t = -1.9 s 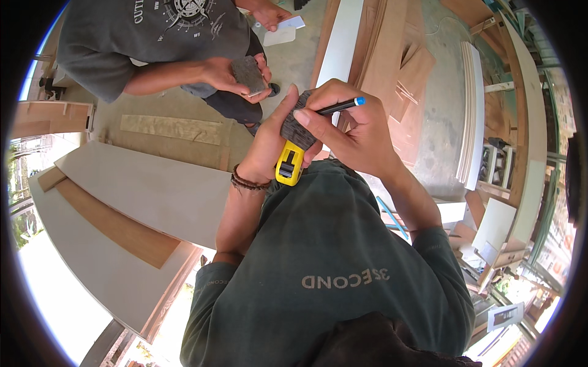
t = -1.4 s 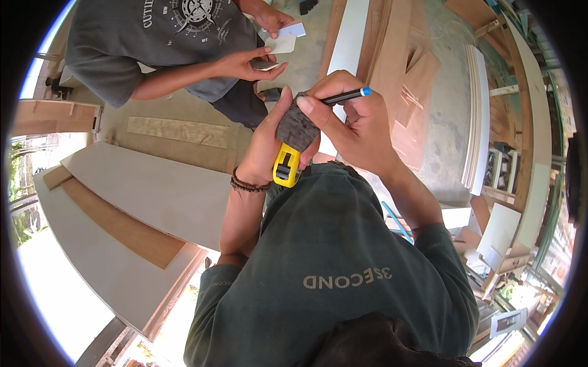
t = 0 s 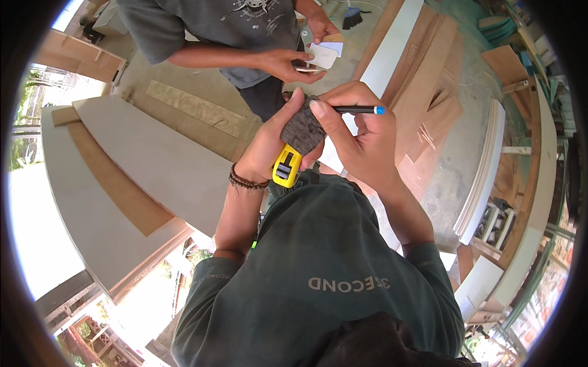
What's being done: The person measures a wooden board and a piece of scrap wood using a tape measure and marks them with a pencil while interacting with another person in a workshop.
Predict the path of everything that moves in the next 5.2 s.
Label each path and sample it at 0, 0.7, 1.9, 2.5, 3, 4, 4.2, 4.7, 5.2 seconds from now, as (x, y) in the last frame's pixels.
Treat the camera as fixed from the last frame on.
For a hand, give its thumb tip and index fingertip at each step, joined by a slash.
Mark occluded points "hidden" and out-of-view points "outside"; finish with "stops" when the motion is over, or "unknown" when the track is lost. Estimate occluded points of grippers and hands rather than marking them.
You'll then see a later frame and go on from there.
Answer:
yellow tape measure: (287, 166) (293, 157) (289, 154) (288, 176) (260, 184) (277, 191) (283, 193) (278, 208) (280, 216)
black pencil with blue end: (356, 109) (371, 98) (387, 111) (351, 129) (326, 88) (355, 177) (369, 180) (406, 192) hidden
grey and orange laminate sample: (303, 128) (313, 119) (307, 119) (318, 136) (299, 104) (290, 89) (290, 89) (290, 89) hidden
left hand: (292, 88)/(319, 130) (302, 78)/(330, 118) (294, 85)/(340, 97) (324, 138)/(313, 126) (270, 141)/(288, 162) (314, 185)/(302, 185) (319, 186)/(306, 187) (303, 195)/(294, 197) (303, 207)/(293, 208)
right hand: (314, 110)/(323, 105) (329, 98)/(339, 98) (362, 94)/(355, 90) (330, 125)/(329, 121) (313, 86)/(311, 80) (345, 181)/(348, 176) (360, 185)/(362, 179) (401, 201)/(401, 192) (501, 305)/(503, 301)

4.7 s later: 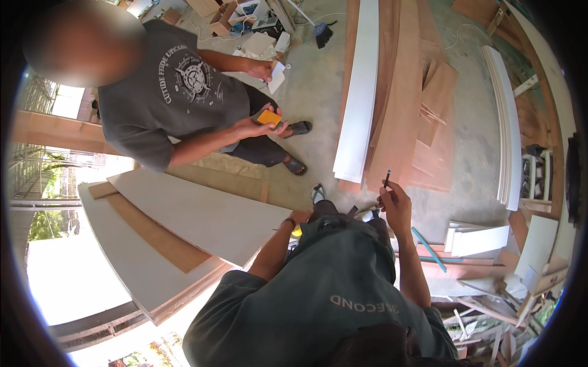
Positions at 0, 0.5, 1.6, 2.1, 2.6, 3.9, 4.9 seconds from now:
yellow tape measure: (297, 230) (303, 237) (308, 220) (316, 187) (382, 188) (557, 231) (546, 268)
left hand: (315, 213)/(310, 217) (321, 224)/(315, 227) (325, 207)/(319, 209) (340, 185)/(330, 183) (404, 193)/(394, 189) (558, 231)/(556, 232) unknown
right hand: (383, 190)/(383, 182) (517, 279)/(520, 273) unknown

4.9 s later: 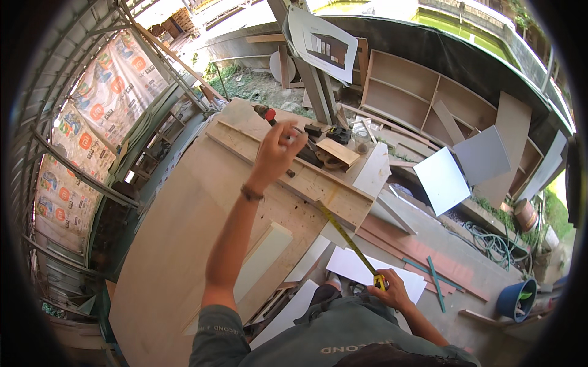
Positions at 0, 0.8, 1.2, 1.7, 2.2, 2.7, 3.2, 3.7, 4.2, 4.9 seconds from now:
yellow tape measure: (379, 283) (391, 294) (389, 290) (384, 293) (377, 295) (380, 290) (378, 289) (377, 289) (377, 303) (375, 333)
sheaf of printed paper drawings: (322, 46) (319, 43) (323, 43) (330, 46) (331, 46) (324, 48) (327, 48) (333, 49) (332, 36) (327, 43)
left hand: (304, 138)/(295, 123) (303, 44)/(300, 39) (311, 49)/(310, 49) (314, 46)/(309, 41) (317, 42)/(326, 21) (298, 60)/(319, 44) (304, 46)/(316, 43) (310, 39)/(322, 35) (318, 1)/outside (306, 2)/outside
right hand: (369, 289)/(377, 273) (382, 293)/(392, 288) (381, 287)/(391, 283) (377, 289)/(386, 288) (370, 291)/(379, 289) (373, 288)/(381, 286) (370, 286)/(380, 285) (369, 286)/(379, 284) (371, 299)/(377, 300) (374, 326)/(375, 330)

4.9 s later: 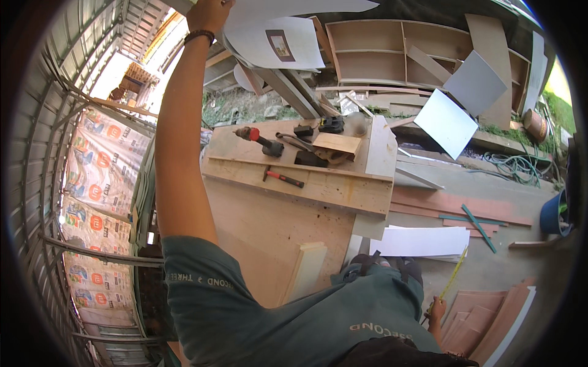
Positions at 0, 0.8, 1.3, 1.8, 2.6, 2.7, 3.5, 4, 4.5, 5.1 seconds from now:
yellow tape measure: (437, 303) (471, 272) (436, 234) (377, 280) (448, 285) (475, 291) (332, 271) (447, 299) (370, 282) (358, 279)
left hand: (233, 3)/(224, 5) (284, 29)/(279, 42) outside outside (198, 230)/(205, 228) (194, 228)/(199, 225) (246, 227)/(250, 226) (217, 217)/(220, 217) (252, 261)/(252, 252) (304, 275)/(294, 255)
right hand: (435, 297)/(436, 299) (468, 265)/(471, 264) (431, 238)/(430, 229) (368, 287)/(366, 276) (445, 295)/(443, 276) (471, 298)/(470, 280) (322, 282)/(333, 262) (442, 304)/(442, 288) (362, 289)/(367, 273) (348, 285)/(356, 270)

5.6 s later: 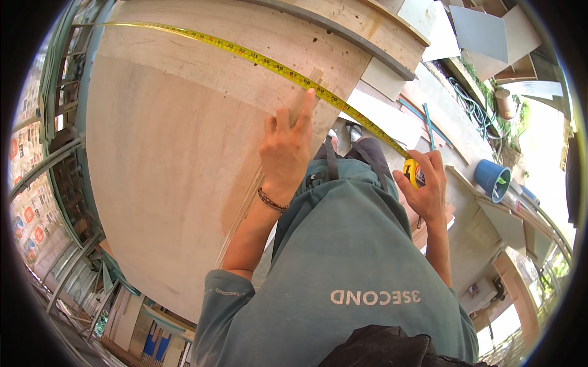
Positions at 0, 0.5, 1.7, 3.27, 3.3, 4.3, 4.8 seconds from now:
yellow tape measure: (413, 172) (403, 163) (404, 158) stops
right hand: (397, 174)/(410, 153) (385, 163)/(401, 142) (387, 157)/(402, 135) stops

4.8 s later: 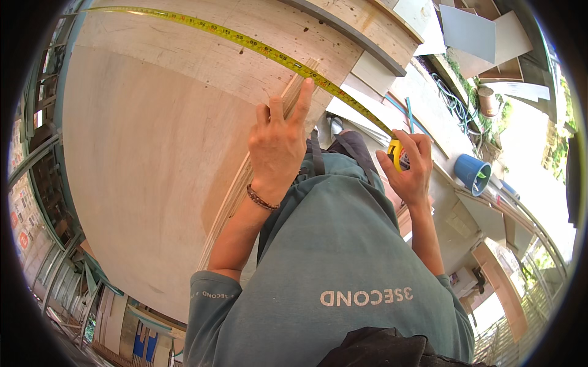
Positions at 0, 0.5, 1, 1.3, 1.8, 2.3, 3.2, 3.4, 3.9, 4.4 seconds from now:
yellow tape measure: (398, 154) (398, 155) (398, 154) (398, 155) (398, 154) (398, 154) (398, 154) (398, 154) (403, 153) (399, 141)

